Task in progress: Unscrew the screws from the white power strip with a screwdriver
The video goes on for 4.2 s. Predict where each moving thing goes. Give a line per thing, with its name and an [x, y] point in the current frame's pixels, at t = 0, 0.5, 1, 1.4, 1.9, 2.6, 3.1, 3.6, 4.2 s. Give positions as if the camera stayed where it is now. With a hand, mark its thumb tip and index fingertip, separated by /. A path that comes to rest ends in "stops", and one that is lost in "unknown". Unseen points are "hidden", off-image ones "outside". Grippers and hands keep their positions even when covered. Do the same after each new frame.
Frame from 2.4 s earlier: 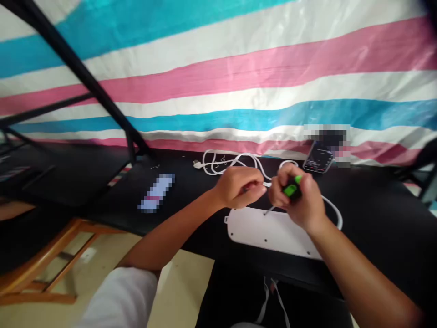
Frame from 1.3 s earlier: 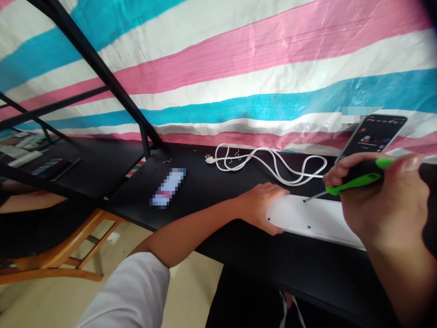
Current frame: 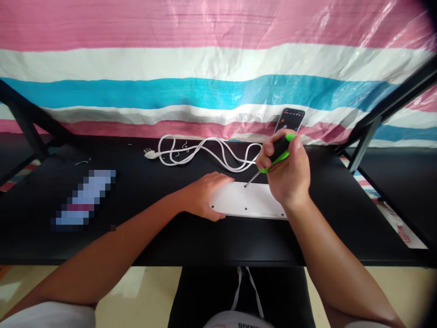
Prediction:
green and black screwdriver: [274, 158] [271, 160] [264, 157] [265, 156] [269, 159] [272, 160] [275, 161] [276, 160] [280, 158]
left hand: [223, 218]/[236, 182] [224, 218]/[236, 182] [224, 219]/[238, 183] [224, 219]/[246, 191] stops
right hand: [301, 133]/[279, 142] [278, 152]/[273, 145] [287, 138]/[267, 145] [292, 136]/[269, 145] [292, 139]/[264, 150] [306, 135]/[264, 149] [308, 135]/[267, 149] [313, 131]/[270, 146] [318, 129]/[274, 146]

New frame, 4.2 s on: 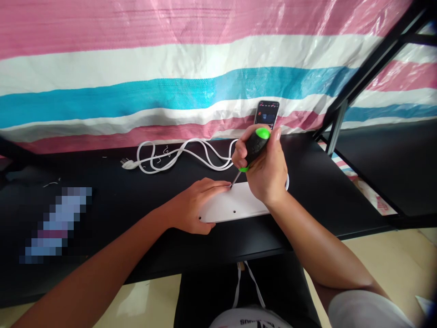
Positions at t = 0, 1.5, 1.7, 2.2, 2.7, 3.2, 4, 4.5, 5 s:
green and black screwdriver: [251, 153] [256, 152] [257, 152] [257, 153] [256, 152] [256, 152] [260, 150] [259, 151] [256, 152]
right hand: [279, 120]/[245, 141] [288, 119]/[251, 139] [287, 120]/[252, 140] [286, 122]/[251, 142] [282, 123]/[250, 142] [279, 126]/[247, 143] [287, 124]/[254, 140] [285, 124]/[252, 141] [279, 125]/[249, 143]

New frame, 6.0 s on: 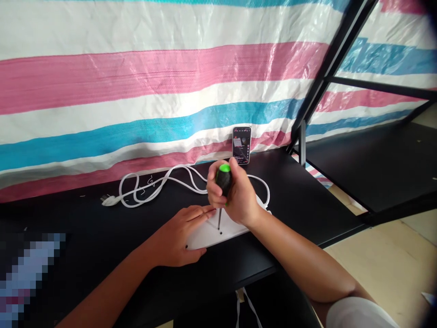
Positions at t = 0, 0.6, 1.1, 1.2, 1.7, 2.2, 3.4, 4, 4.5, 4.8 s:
green and black screwdriver: [223, 184] [220, 198] [213, 212] [212, 216] [214, 219] [215, 212] [215, 204] [212, 211] [213, 211] [214, 205]
left hand: [203, 249]/[217, 213] [197, 242]/[211, 216] [198, 244]/[210, 223] [198, 245]/[208, 226] [198, 244]/[210, 216] [198, 244]/[209, 222] [199, 245]/[214, 214] [198, 245]/[212, 220] stops
right hand: [231, 154]/[213, 177] [218, 177]/[209, 203] [210, 196]/[204, 211] [208, 194]/[200, 222] [212, 196]/[202, 229] [215, 193]/[204, 216] [217, 191]/[211, 203] [213, 196]/[202, 207] [213, 184]/[204, 215] [217, 190]/[204, 203]

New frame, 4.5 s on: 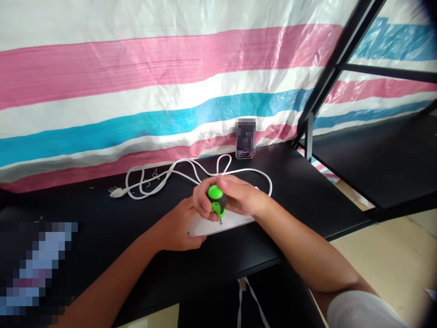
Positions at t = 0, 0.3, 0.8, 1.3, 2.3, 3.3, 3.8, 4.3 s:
green and black screwdriver: [217, 201] [218, 195] [214, 201] [217, 198] [219, 193] [215, 202] stops
right hand: [217, 174]/[208, 205] [221, 180]/[208, 194] [211, 185]/[202, 203] [214, 169]/[203, 205] [223, 172]/[208, 187] [215, 185]/[205, 199] [218, 177]/[207, 204] [217, 172]/[203, 205]

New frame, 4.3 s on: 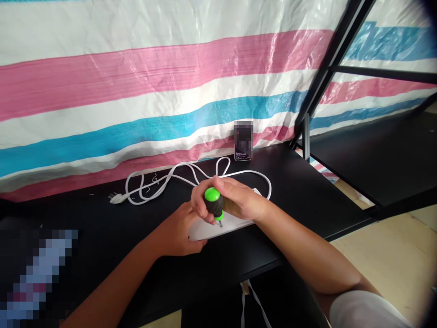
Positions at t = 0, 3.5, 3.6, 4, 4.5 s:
green and black screwdriver: [215, 204] [220, 194] [223, 190] [231, 189] [231, 190]
right hand: [214, 176]/[202, 209] [200, 200]/[201, 192] [205, 194]/[206, 191] [213, 187]/[213, 186] [216, 181]/[217, 186]

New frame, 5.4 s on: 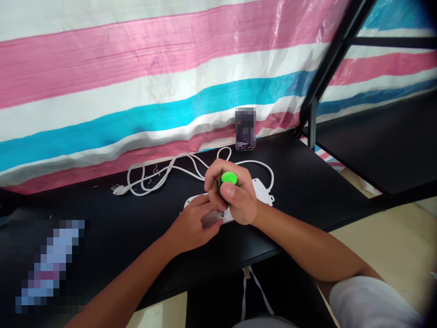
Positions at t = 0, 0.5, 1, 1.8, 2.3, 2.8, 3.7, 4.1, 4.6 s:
green and black screwdriver: [227, 186] [219, 183] [225, 184] [230, 179] [223, 190] [226, 187] [214, 191] [205, 192] [221, 181]
right hand: [219, 188]/[210, 190] [218, 161]/[209, 183] [229, 150]/[213, 188] [239, 136]/[224, 178] [233, 158]/[212, 189] [235, 148]/[215, 188] [214, 162]/[205, 187] [198, 183]/[190, 192] [210, 171]/[210, 183]

